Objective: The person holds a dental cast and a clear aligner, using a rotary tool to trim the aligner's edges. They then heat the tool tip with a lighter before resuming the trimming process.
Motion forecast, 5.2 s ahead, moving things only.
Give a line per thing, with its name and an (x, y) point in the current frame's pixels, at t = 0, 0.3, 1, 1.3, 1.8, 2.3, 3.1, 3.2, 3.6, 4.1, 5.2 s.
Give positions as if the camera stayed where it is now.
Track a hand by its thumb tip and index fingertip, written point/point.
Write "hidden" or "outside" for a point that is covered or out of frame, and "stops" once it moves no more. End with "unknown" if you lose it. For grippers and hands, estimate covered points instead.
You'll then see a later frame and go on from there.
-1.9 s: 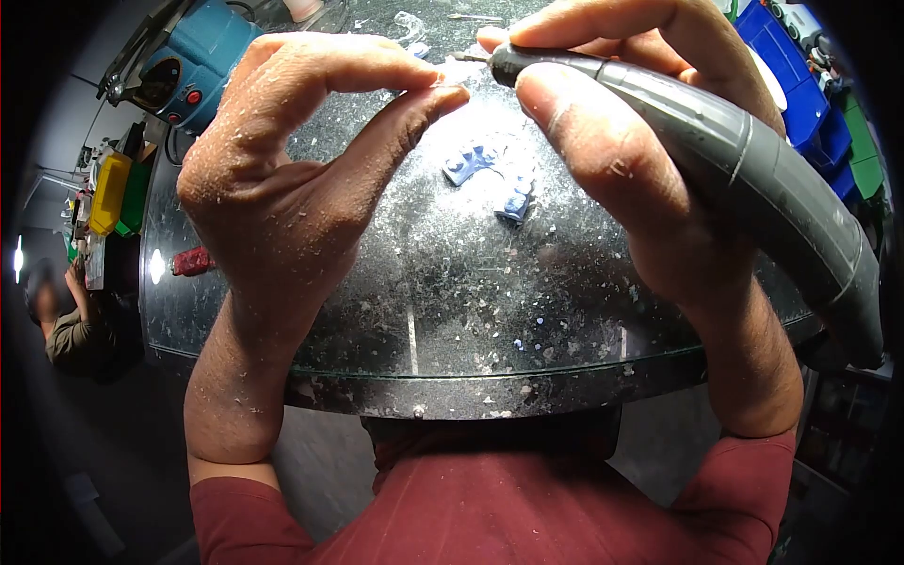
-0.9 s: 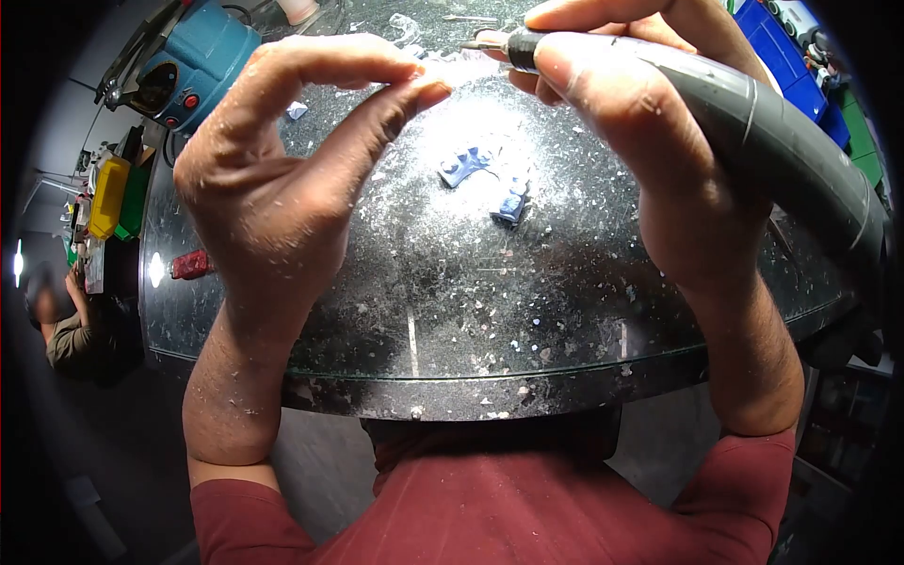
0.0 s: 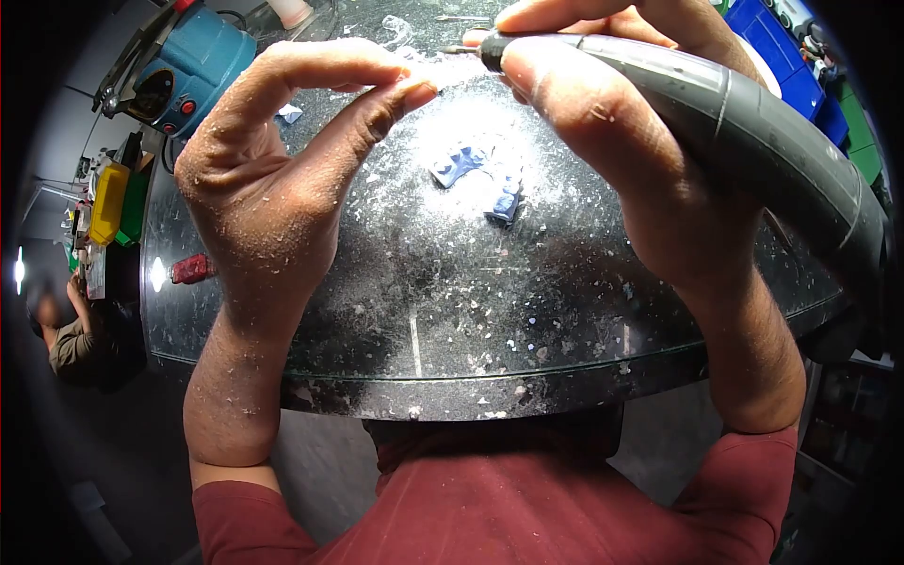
clear dental aligner: (444, 69) (444, 71) (443, 74) (443, 75) (447, 71) (462, 97) (443, 66) (440, 71) (441, 72) (441, 74) (451, 76)

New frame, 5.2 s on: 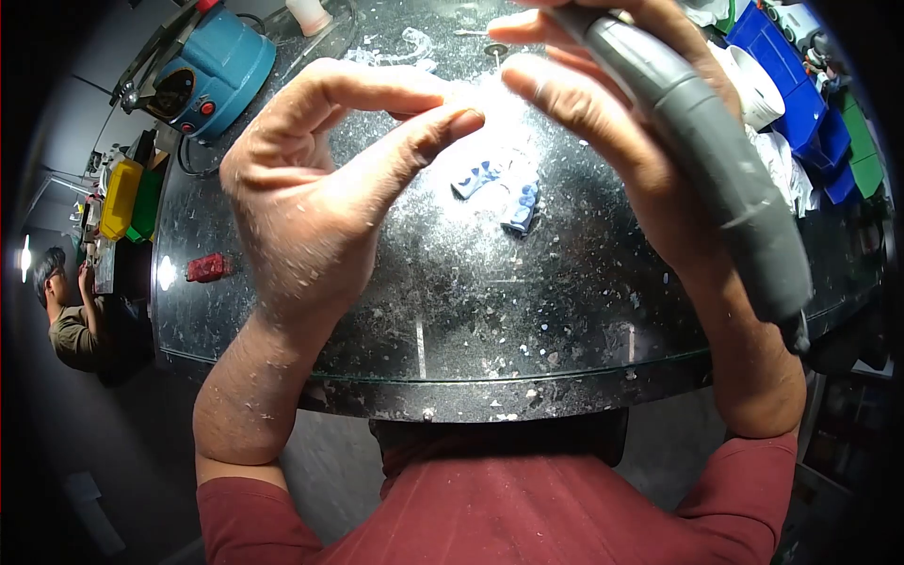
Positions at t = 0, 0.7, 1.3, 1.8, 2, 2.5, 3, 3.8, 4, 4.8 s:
clear dental aligner: (477, 96) (482, 95) (479, 31) (470, 54) (468, 38) (476, 60) (458, 49) (466, 56) (466, 60) (464, 75)
gray rotary tool: hidden (648, 188) (699, 131) (685, 152) (729, 120) (742, 66) (747, 106) (757, 103) (753, 103) (749, 112)
left hand: (437, 132)/(425, 100) (449, 130)/(450, 90) (415, 83)/(411, 69) (409, 89)/(402, 40) (397, 92)/(385, 39) (416, 96)/(426, 60) (420, 112)/(399, 53) (413, 109)/(406, 51) (414, 114)/(411, 58) (431, 126)/(434, 74)

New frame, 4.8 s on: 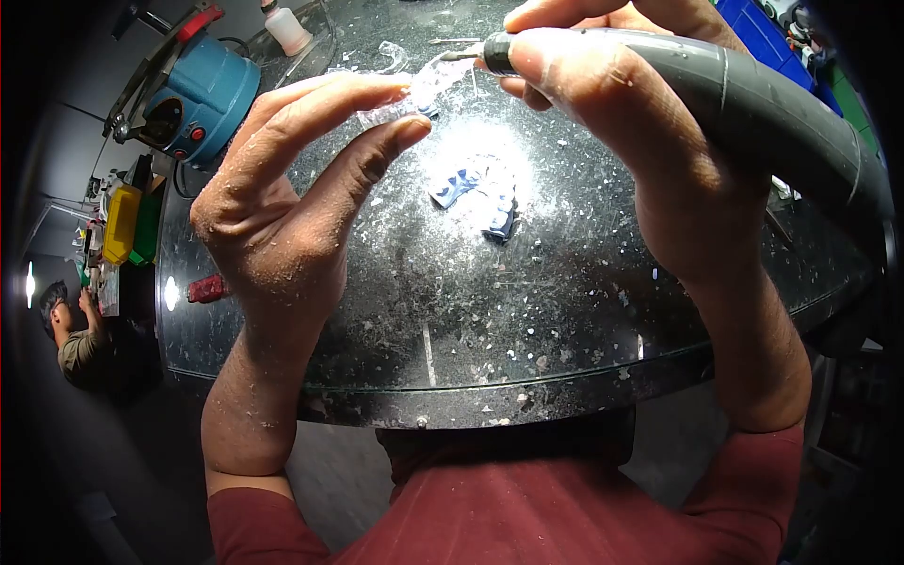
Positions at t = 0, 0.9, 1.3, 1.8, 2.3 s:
clear dental aligner: (421, 90) (426, 97) (432, 88) (464, 89) (423, 60)
gray rotary tool: (713, 92) (705, 99) (712, 82) (692, 59) (738, 82)
left hand: (395, 144)/(390, 94) (395, 151)/(392, 94) (398, 147)/(390, 91) (408, 158)/(394, 95) (389, 135)/(372, 94)
right hand: (614, 74)/outside (611, 80)/outside (540, 57)/outside (548, 15)/outside (548, 9)/outside

